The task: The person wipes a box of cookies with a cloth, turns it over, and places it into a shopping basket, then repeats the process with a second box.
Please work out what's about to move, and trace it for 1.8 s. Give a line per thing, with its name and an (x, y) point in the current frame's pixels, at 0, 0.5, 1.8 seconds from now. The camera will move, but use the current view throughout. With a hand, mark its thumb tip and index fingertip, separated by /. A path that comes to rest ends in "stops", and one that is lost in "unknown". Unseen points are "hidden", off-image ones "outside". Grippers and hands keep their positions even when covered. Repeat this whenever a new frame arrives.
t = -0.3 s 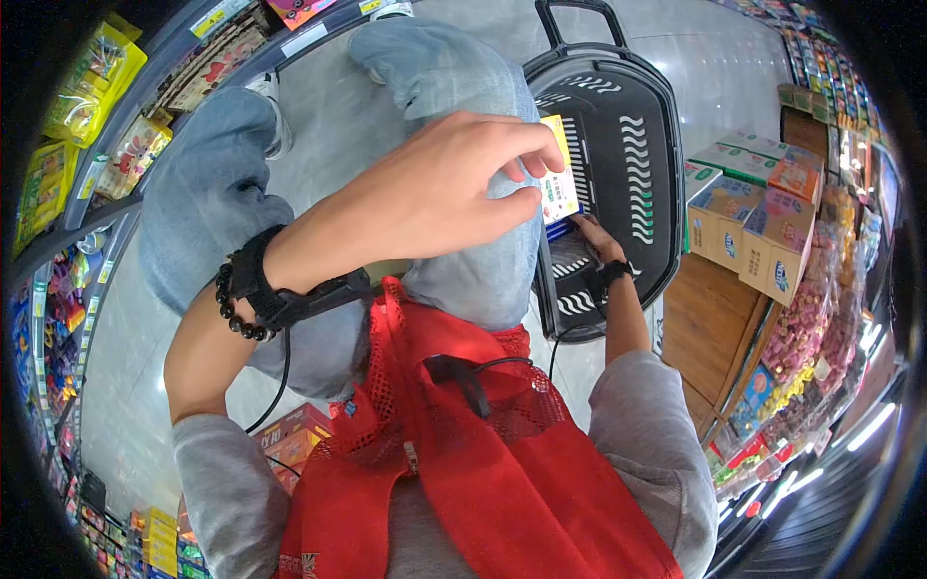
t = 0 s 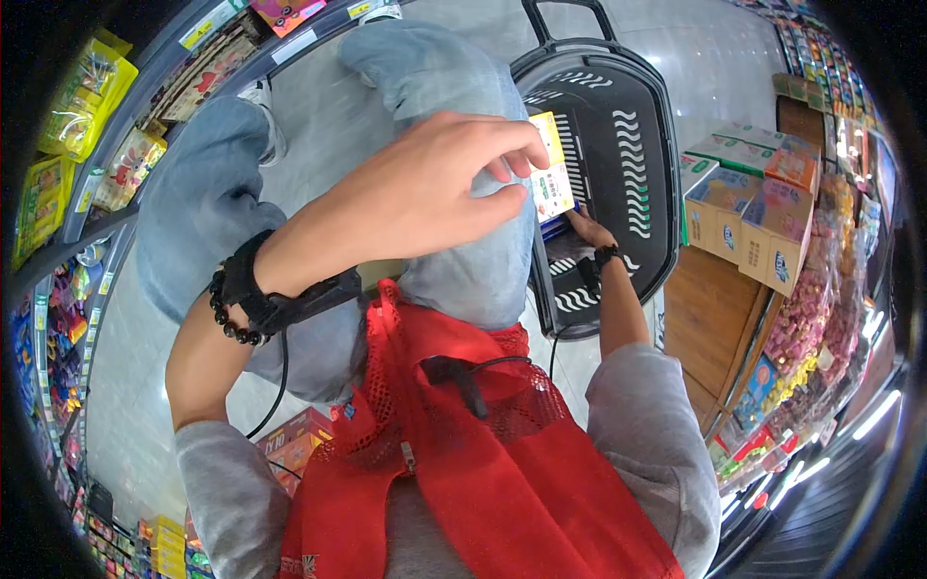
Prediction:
dark blue cookie box: (556, 226) (556, 227) (542, 283)
left hand: (523, 186)/(538, 163) (513, 183)/(533, 159) (485, 202)/(510, 177)

